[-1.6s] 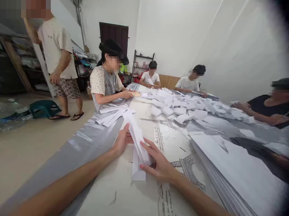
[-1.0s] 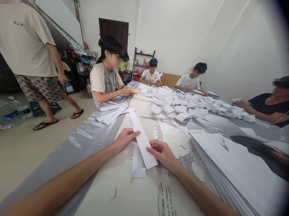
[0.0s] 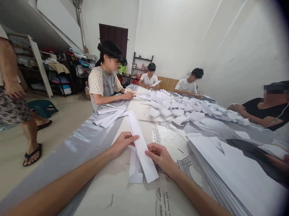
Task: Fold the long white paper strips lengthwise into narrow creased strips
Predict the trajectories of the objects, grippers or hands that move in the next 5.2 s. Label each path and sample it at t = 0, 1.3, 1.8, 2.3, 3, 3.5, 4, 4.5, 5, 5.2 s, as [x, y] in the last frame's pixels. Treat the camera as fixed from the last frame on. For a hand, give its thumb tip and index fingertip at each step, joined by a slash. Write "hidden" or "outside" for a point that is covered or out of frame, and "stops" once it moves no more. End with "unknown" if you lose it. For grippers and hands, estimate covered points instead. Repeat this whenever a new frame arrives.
long folded white paper strip: [141, 145] [146, 156] [146, 158] [146, 159] [146, 163] [146, 163] [147, 167] [147, 167] [149, 168] [150, 168]
left hand: [140, 136]/[142, 139] [137, 132]/[138, 138] [141, 138]/[142, 140] [141, 137]/[141, 141] [144, 145]/[142, 142] [145, 145]/[141, 142] [146, 147]/[141, 145] [143, 142]/[138, 145] [142, 139]/[136, 145] [143, 140]/[137, 146]
right hand: [147, 151]/[146, 153] [146, 151]/[146, 153] [145, 154]/[146, 156] [147, 149]/[149, 159] [146, 151]/[149, 162] [146, 149]/[147, 157] [147, 150]/[148, 157] stops

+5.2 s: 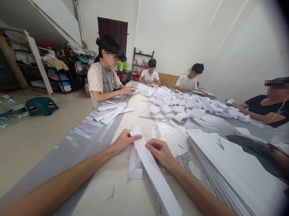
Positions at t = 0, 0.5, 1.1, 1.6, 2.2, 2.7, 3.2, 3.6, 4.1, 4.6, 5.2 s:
long folded white paper strip: [149, 163] [150, 164] [152, 167] [152, 170] [154, 174] [155, 175] [155, 176] [155, 173] [154, 165] [152, 160] [148, 153]
left hand: [143, 135]/[137, 142] [142, 135]/[137, 143] [142, 138]/[139, 145] [143, 141]/[136, 148] [145, 147]/[136, 152] [145, 150]/[134, 153] [145, 143]/[139, 151] [144, 139]/[141, 145] [140, 133]/[136, 141] [139, 131]/[136, 138] [139, 130]/[135, 135]

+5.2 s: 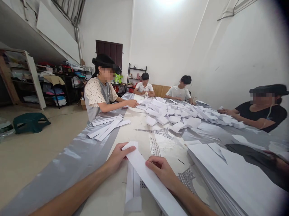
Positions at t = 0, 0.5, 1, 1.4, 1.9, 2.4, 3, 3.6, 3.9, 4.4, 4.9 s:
long folded white paper strip: [147, 175] [146, 174] [142, 170] [141, 168] [139, 165] [135, 157] [130, 152] [126, 149] [124, 146] [123, 144] [126, 147]
left hand: [136, 148]/[131, 154] [136, 147]/[132, 153] [139, 153]/[135, 153] [140, 155]/[135, 158] [139, 154]/[135, 156] [138, 152]/[134, 156] [142, 159]/[133, 165] [140, 155]/[130, 164] [138, 151]/[129, 159] [137, 150]/[130, 158] [136, 148]/[137, 151]

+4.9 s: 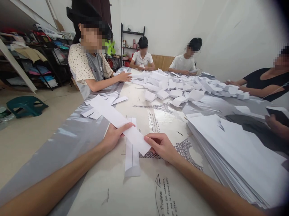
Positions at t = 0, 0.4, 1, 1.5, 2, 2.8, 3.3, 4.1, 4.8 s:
long folded white paper strip: [121, 123] [125, 126] [135, 136] [134, 137] [132, 135] [134, 139] [133, 136] [138, 144] [141, 154]
left hand: [132, 124]/[133, 127] [131, 122]/[126, 130] [135, 127]/[132, 137] [127, 118]/[131, 122] [138, 133]/[128, 143] [120, 115]/[123, 117] [134, 126]/[131, 131] [136, 129]/[134, 131] [135, 126]/[127, 138]
right hand: [145, 138]/[144, 148] [146, 138]/[143, 144] [144, 139]/[145, 147] [143, 140]/[145, 149] [144, 138]/[146, 147] [144, 140]/[147, 148] [145, 139]/[148, 148] [144, 140]/[147, 148] [144, 142]/[150, 150]

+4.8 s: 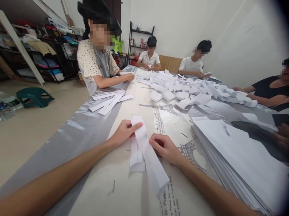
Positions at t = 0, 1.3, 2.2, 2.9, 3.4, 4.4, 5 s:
long folded white paper strip: [147, 151] [143, 136] [145, 136] [143, 136] [142, 133] [142, 136] [148, 158]
left hand: [142, 124]/[133, 134] [140, 121]/[133, 133] [142, 123]/[146, 123] [142, 125]/[145, 124] [140, 121]/[143, 116] [139, 139]/[150, 123] [147, 132]/[145, 130]
right hand: [149, 140]/[155, 148] [150, 136]/[152, 144] [151, 136]/[156, 144] [149, 139]/[154, 146] [149, 140]/[152, 145] [166, 124]/[165, 122] [153, 127]/[155, 119]

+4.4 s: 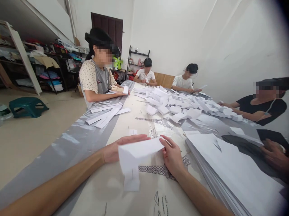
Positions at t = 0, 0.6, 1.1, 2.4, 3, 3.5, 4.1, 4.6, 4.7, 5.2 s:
long folded white paper strip: [138, 151] [144, 175] [146, 166] [149, 164] [146, 158] [146, 158] [144, 153] [141, 150] [141, 149] [141, 147]
left hand: [135, 154]/[146, 137] [143, 147]/[141, 145] [137, 136]/[133, 140] [142, 145]/[141, 140] [137, 138]/[137, 135] [141, 143]/[141, 145] [139, 138]/[139, 142] [136, 134]/[136, 138] [136, 134]/[136, 138] [139, 137]/[138, 144]
right hand: [161, 139]/[161, 136] [149, 142]/[151, 134] [145, 150]/[144, 138] [146, 151]/[143, 136] [147, 150]/[143, 141] [145, 151]/[142, 139] [145, 151]/[142, 138] [147, 150]/[144, 141] stops

